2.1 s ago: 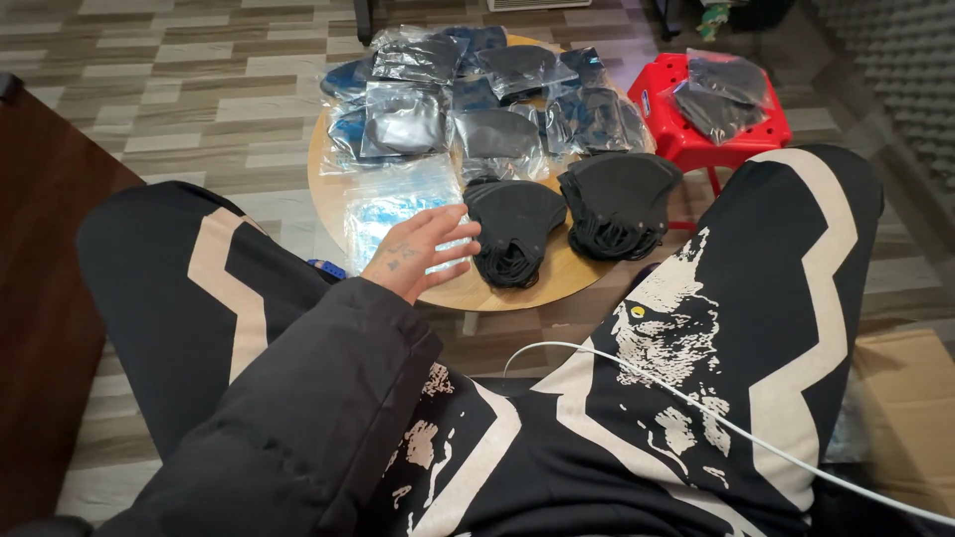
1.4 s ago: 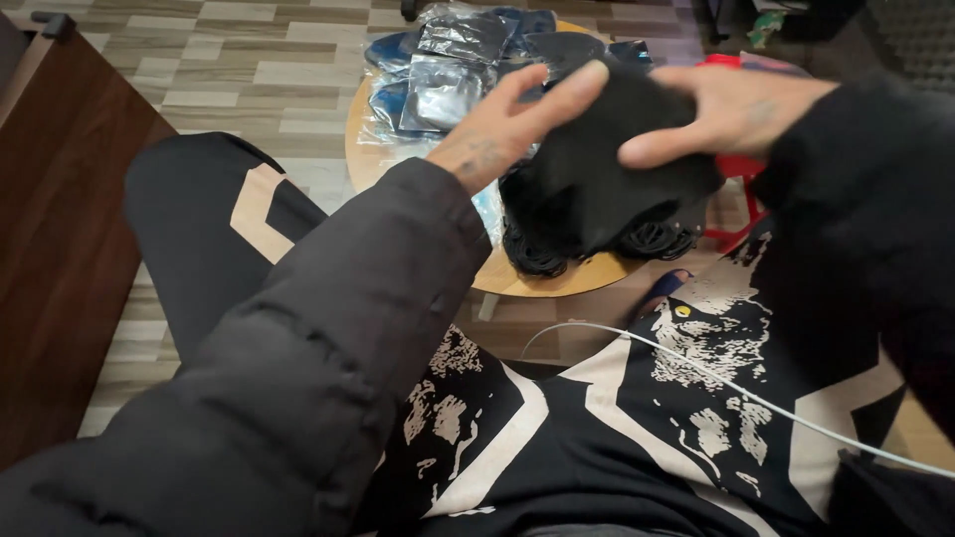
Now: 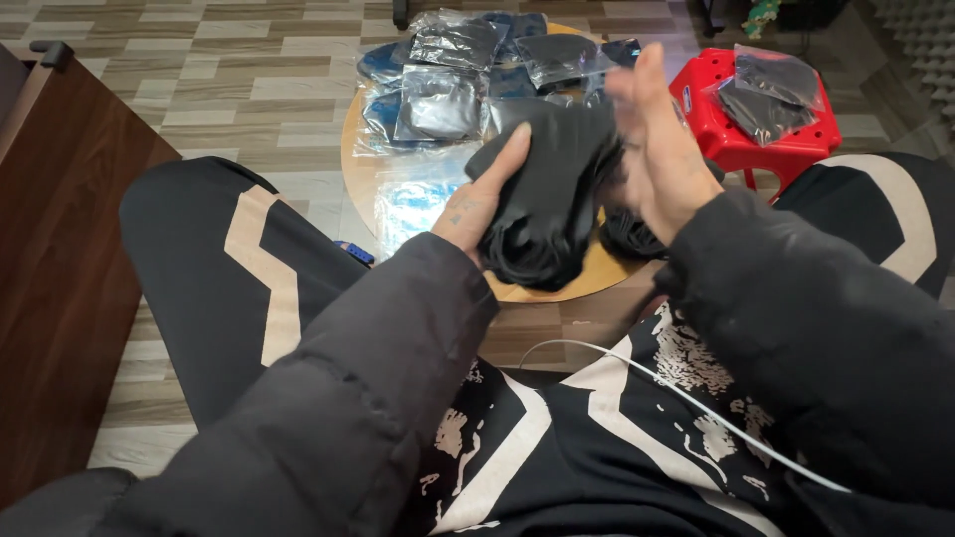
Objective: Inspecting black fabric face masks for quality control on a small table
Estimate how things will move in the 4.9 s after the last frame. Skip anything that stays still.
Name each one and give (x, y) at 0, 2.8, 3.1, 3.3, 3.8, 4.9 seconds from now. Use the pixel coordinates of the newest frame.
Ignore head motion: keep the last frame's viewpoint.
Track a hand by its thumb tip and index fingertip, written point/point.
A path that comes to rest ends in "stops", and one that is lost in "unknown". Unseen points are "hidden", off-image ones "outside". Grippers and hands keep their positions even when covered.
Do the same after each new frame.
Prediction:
stack of black face masks: (545, 186) (599, 192) (590, 213) stops
left hand: (527, 132)/(547, 147) (546, 227)/(555, 183) (529, 231)/(524, 178) (519, 244)/(509, 191) (493, 266)/(481, 224) (497, 262)/(486, 236)
right hand: (648, 64)/(593, 98) (933, 300)/(923, 290) unknown

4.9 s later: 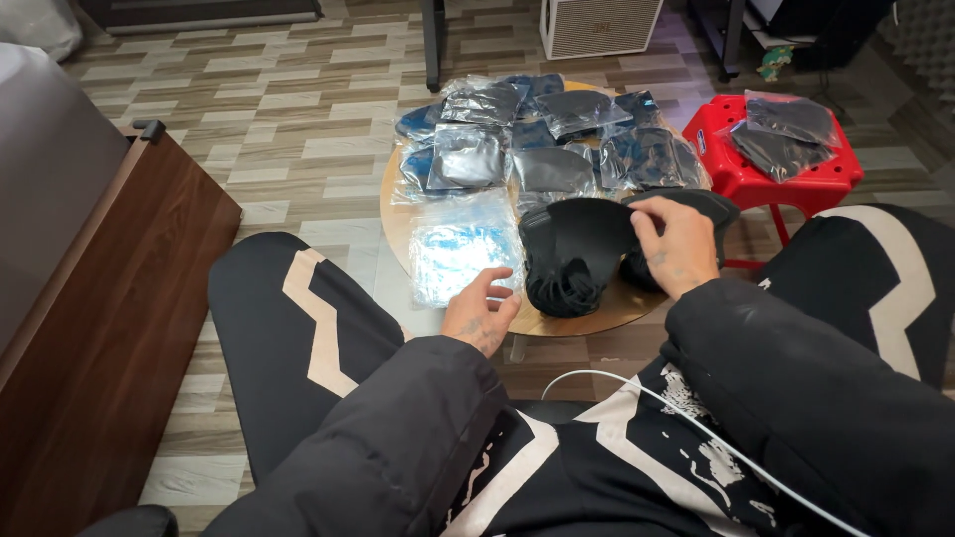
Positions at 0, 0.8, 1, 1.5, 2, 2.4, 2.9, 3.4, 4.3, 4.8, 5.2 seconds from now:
black fabric face mask: (589, 236) (518, 301) (519, 303) (526, 298) (522, 288) hidden hidden hidden hidden hidden hidden
black fabric face mask: hidden hidden hidden (578, 241) (600, 237) (535, 286) (539, 292) (544, 286) (506, 288) (513, 289) (515, 289)
left hand: (519, 297)/(510, 274) (505, 284)/(479, 290) (506, 289)/(480, 289) (521, 279)/(502, 283) (509, 264)/(495, 271) (506, 256)/(496, 261) (515, 247)/(506, 263) (493, 242)/(508, 226) (489, 277)/(475, 287) (502, 274)/(483, 284) (504, 273)/(486, 283)
right hand: (636, 217)/(630, 210) (600, 261)/(593, 257) (597, 277)/(593, 264) (610, 255)/(625, 233) (647, 221)/(643, 212) (581, 272)/(574, 264) (575, 275)/(572, 288) (581, 263)/(571, 280) (598, 260)/(594, 257) (599, 272)/(601, 257) (620, 240)/(625, 230)

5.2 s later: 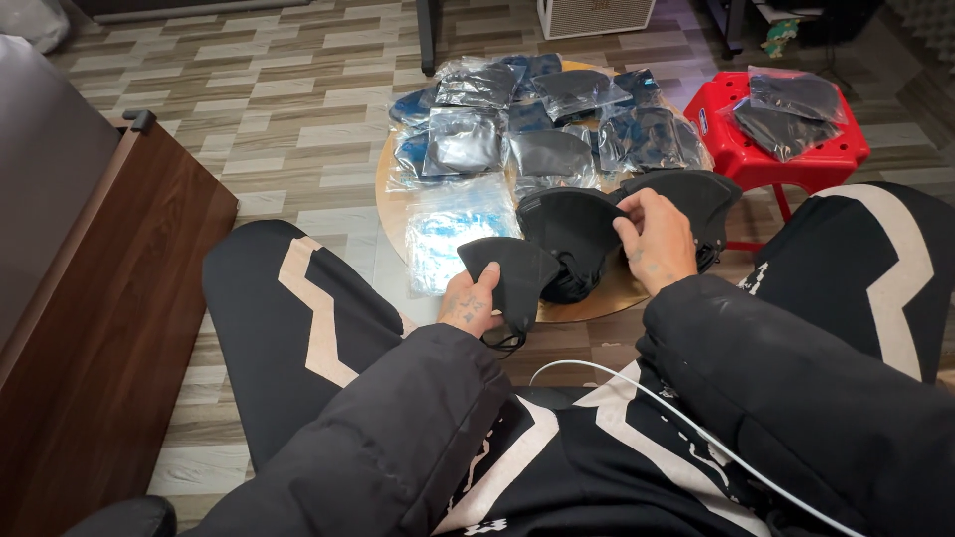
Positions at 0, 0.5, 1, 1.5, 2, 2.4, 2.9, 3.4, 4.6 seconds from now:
black fabric face mask: (513, 274) (480, 248) hidden hidden hidden hidden hidden hidden hidden
black fabric face mask: (577, 227) (551, 267) (537, 277) (540, 283) (544, 276) (545, 280) (539, 282) (520, 280) hidden
black fabric face mask: hidden hidden hidden hidden hidden hidden hidden (570, 224) (537, 276)
left hand: (501, 258)/(484, 269) (506, 250)/(492, 256) (530, 251)/(527, 261) (528, 233)/(521, 251) (495, 231)/(514, 222) (497, 234)/(519, 222) (526, 258)/(517, 268) (503, 259)/(487, 271) (526, 252)/(522, 258)
right hand: (619, 223)/(625, 212) (592, 241)/(584, 231) (571, 251)/(576, 276) (568, 248)/(567, 270) (568, 244)/(562, 264) (568, 247)/(565, 268) (565, 239)/(562, 255) (593, 256)/(589, 242) (575, 254)/(574, 241)

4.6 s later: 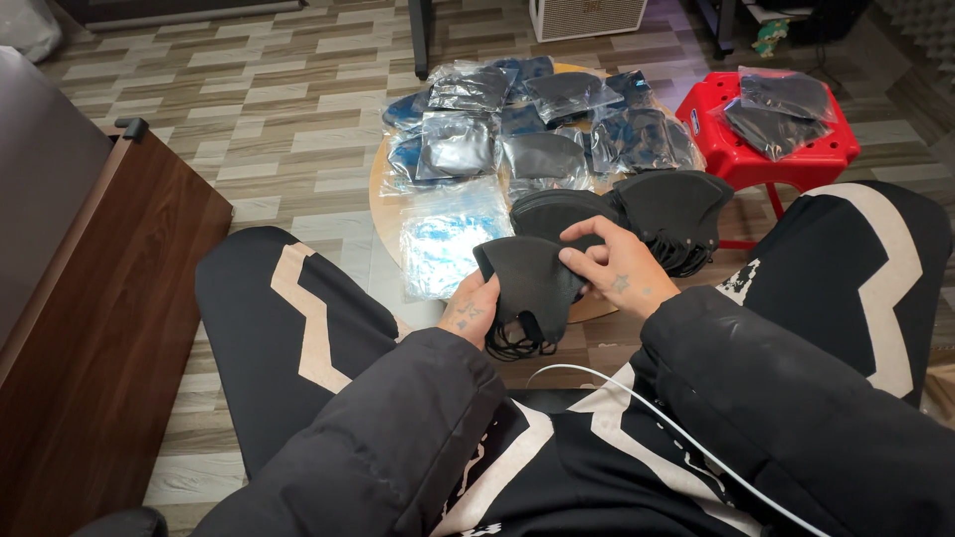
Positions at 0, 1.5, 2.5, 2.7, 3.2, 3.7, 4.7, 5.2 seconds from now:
black fabric face mask: (533, 279) (539, 282) (517, 282) (518, 281) (498, 269) hidden hidden hidden
black fabric face mask: hidden hidden (566, 228) (570, 228) (588, 232) (524, 270) (536, 281) (531, 283)
left hand: (520, 255)/(517, 261) (505, 235)/(525, 234) (499, 267)/(490, 274) (502, 267)/(491, 273) (486, 259)/(475, 265) (507, 253)/(499, 254) (481, 232)/(508, 220) (517, 259)/(508, 274)
right hand: (569, 256)/(568, 244) (561, 244)/(558, 264) (601, 246)/(609, 227) (611, 235)/(617, 222) (635, 215)/(635, 208) (567, 256)/(567, 242) (561, 250)/(549, 268) (565, 241)/(564, 256)

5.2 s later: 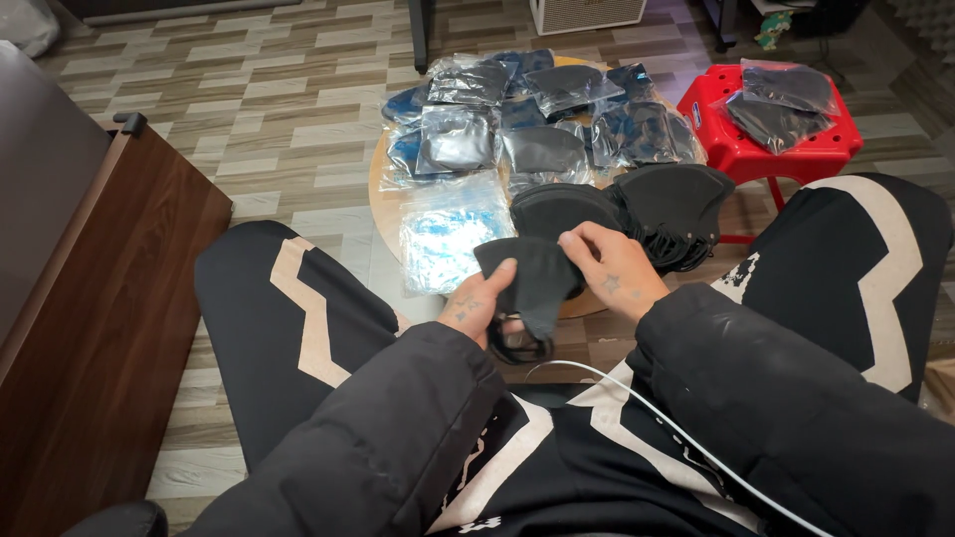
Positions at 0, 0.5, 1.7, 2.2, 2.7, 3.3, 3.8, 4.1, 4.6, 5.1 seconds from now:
black fabric face mask: (531, 279) (515, 279) (505, 265) hidden hidden hidden hidden hidden hidden hidden
black fabric face mask: hidden (564, 222) (586, 241) (529, 270) (536, 280) (542, 278) (505, 272) stops
black fabric face mask: hidden hidden hidden hidden hidden hidden hidden (565, 221) (569, 224) (596, 218)
left hand: (517, 254)/(509, 269) (500, 258)/(485, 267) (492, 251)/(479, 262) (516, 239)/(511, 253) (513, 235)/(520, 244) (496, 230)/(524, 231) (491, 255)/(476, 268) stops
right hand: (566, 237)/(565, 252) (586, 258)/(588, 243) (621, 224)/(616, 219) (568, 253)/(568, 257) (567, 249)/(561, 266) (566, 242)/(556, 262) (585, 246)/(583, 241) (583, 261)/(583, 245) (605, 232)/(618, 212) (645, 207)/(641, 199)

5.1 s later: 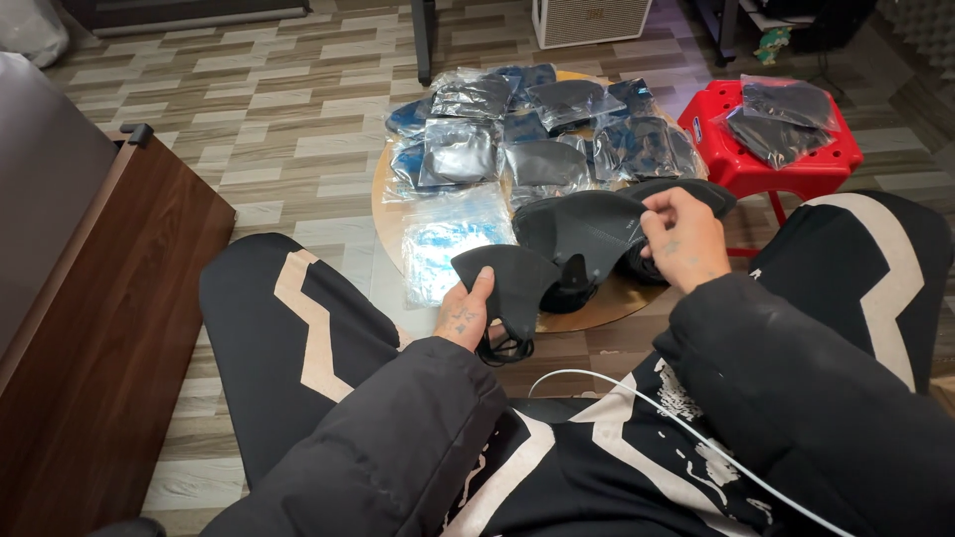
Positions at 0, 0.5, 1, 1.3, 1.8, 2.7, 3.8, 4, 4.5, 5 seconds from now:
black fabric face mask: (597, 231) (525, 277) (532, 282) (538, 292) (543, 289) (516, 285) (517, 287) (514, 286) (500, 276) hidden
black fabric face mask: hidden hidden hidden hidden hidden (565, 233) (574, 235) (573, 235) (597, 255) (532, 287)
left hand: (498, 264)/(479, 274) (503, 259)/(487, 265) (507, 231)/(508, 261) (526, 248)/(517, 268) (487, 246)/(516, 238) (503, 267)/(485, 273) (502, 269)/(483, 273) (500, 268)/(482, 272) (485, 263)/(467, 267) (523, 261)/(510, 261)
right hand: (645, 220)/(642, 212) (573, 266)/(570, 260) (573, 268)/(569, 277) (566, 266)/(562, 282) (564, 260)/(556, 286) (579, 274)/(580, 259) (616, 239)/(622, 222) (620, 230)/(624, 224) (631, 227)/(624, 221) (568, 262)/(576, 257)

